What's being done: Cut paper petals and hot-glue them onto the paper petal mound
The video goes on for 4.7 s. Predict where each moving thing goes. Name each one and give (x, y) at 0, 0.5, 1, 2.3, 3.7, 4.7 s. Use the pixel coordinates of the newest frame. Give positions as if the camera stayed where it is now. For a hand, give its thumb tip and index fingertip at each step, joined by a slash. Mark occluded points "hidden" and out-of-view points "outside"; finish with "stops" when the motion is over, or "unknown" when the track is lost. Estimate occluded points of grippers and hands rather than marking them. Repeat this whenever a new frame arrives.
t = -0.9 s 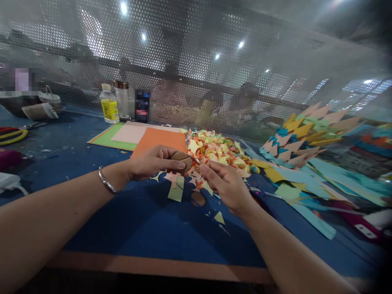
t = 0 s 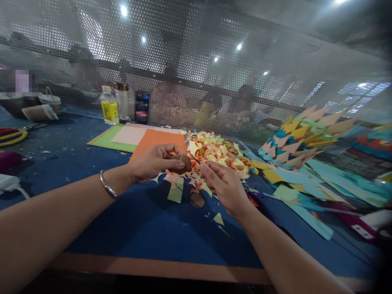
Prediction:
larger brown cardboard disc: (181, 163) (184, 166) (184, 164) (186, 164) (172, 198) (150, 189)
orange paper circle: hidden hidden hidden hidden (177, 198) (168, 201)
left hand: (188, 165)/(181, 161) (189, 168)/(183, 164) (190, 164)/(186, 160) (192, 166)/(187, 161) (173, 198)/(182, 194) (163, 172)/(165, 172)

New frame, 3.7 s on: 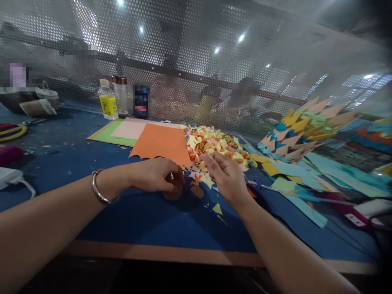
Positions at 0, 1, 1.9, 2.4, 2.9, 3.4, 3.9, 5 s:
small metal snips: (200, 153) (200, 155) (202, 152) (201, 152) (201, 151) (202, 150) (214, 146) (219, 142)
larger brown cardboard disc: (172, 190) (150, 181) stops
orange paper circle: (178, 189) (168, 192) stops
orange paper sheet: (162, 144) (162, 144) (162, 143) (163, 127) (129, 97) (129, 101) (129, 131) (130, 107)
left hand: (174, 190)/(182, 186) (163, 165)/(165, 165) (175, 171)/(179, 150) (154, 124)/(157, 121) (138, 104)/(139, 86) (146, 115)/(151, 95) (134, 126)/(132, 132) (150, 142)/(155, 140)
right hand: (205, 156)/(210, 171) (199, 160)/(206, 172) (203, 157)/(210, 169) (202, 157)/(207, 166) (199, 158)/(204, 166) (201, 157)/(205, 164) (215, 149)/(217, 162) (220, 146)/(221, 159)

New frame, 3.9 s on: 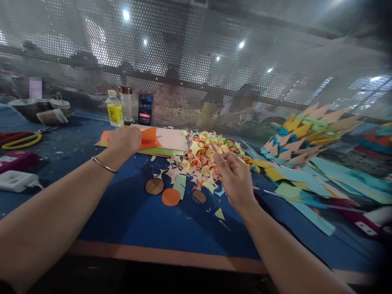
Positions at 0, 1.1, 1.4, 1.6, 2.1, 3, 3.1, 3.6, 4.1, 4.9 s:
small metal snips: (215, 151) (220, 147) (209, 154) (204, 158) (205, 159) (206, 156) stops
orange paper sheet: (135, 138) (136, 117) (122, 131) (130, 133) (131, 126) stops
pale pink paper sheet: (165, 138) (165, 138) (165, 138) (165, 138) (162, 132) (170, 128) (171, 127) (167, 132) (164, 130) (160, 129)
left hand: (139, 133)/(137, 138) (153, 148)/(158, 146) (143, 159)/(144, 158) (166, 154)/(164, 146) (175, 145)/(171, 146) unknown
right hand: (215, 155)/(218, 166) (221, 152)/(221, 164) (210, 157)/(215, 168) (202, 163)/(207, 170) (202, 165)/(207, 169) (204, 163)/(210, 168) stops

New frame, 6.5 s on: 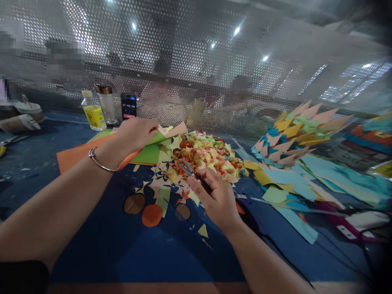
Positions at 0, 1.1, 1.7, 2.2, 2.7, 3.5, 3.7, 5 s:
small metal snips: (190, 171) (231, 155) (175, 201) (175, 203) (184, 181) (176, 180) stops
pale pink paper sheet: (159, 134) (146, 143) stops
light green paper sheet: (147, 150) (180, 129) (169, 162) (148, 151) (152, 166) (148, 171) (150, 170) (156, 169)
smaller brown cardboard disc: (183, 212) (183, 212) (183, 212) (183, 217) (179, 197) (172, 196) (172, 195) (173, 193)
left hand: (156, 131)/(154, 134) (171, 141)/(172, 142) (155, 181)/(162, 170) (151, 167)/(157, 164) (163, 171)/(171, 174) (175, 191)/(172, 197) (174, 193)/(170, 198) (168, 188)/(182, 183)
right hand: (189, 180)/(196, 185) (229, 165)/(224, 173) (180, 208)/(183, 205) (181, 213)/(185, 209) (176, 190)/(183, 192) (170, 191)/(180, 189) stops

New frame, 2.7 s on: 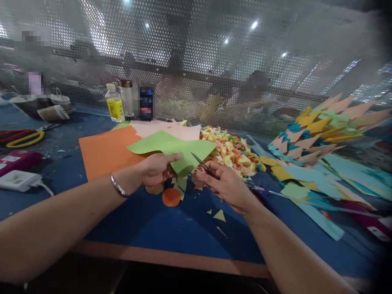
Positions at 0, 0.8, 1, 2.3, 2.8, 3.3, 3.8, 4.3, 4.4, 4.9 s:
small metal snips: (203, 165) (195, 165) (195, 164) (198, 164) (198, 163) (208, 164) (202, 161) (205, 157) (203, 159) (199, 160)
light green paper sheet: (173, 149) (172, 151) (173, 150) (176, 151) (176, 150) (170, 149) (169, 149) (157, 146) (157, 146) (160, 148)
smaller brown cardboard disc: (197, 180) (190, 179) (190, 178) (192, 176) (193, 179) (192, 165) (189, 166) (182, 153) (182, 154) (189, 159)
left hand: (181, 157)/(188, 160) (194, 174)/(192, 178) (192, 176)/(189, 179) (186, 172)/(200, 168) (192, 176)/(200, 178) (194, 163)/(202, 166) (193, 161)/(194, 163) (184, 149)/(186, 152) (184, 149)/(186, 151) (191, 156)/(194, 154)
right hand: (196, 172)/(201, 176) (189, 173)/(197, 174) (191, 172)/(198, 174) (191, 172)/(199, 175) (190, 172)/(198, 174) (195, 167)/(201, 173) (195, 167)/(200, 174) (204, 159)/(203, 173) stops

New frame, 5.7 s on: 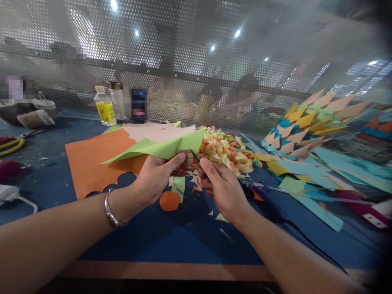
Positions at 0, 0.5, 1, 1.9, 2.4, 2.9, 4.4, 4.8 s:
small metal snips: (197, 159) (195, 160) (195, 161) (206, 161) (195, 163) stops
light green paper sheet: (159, 149) (159, 146) (165, 144) (171, 152) (167, 144) (167, 145) (169, 147) (169, 148)
smaller brown cardboard disc: (186, 160) (183, 159) (181, 158) (189, 168) (178, 156) (187, 166) (184, 163) (183, 162)
left hand: (192, 154)/(193, 153) (188, 154)/(190, 162) (186, 155)/(189, 160) (196, 166)/(196, 167) (184, 153)/(182, 155) (193, 163)/(191, 166) (191, 162)/(189, 164) (191, 161)/(187, 166)
right hand: (202, 160)/(204, 178) (199, 161)/(203, 180) (200, 160)/(205, 179) (195, 166)/(200, 171) (200, 161)/(199, 177) (200, 161)/(201, 179) (200, 162)/(204, 181) (199, 163)/(204, 182)

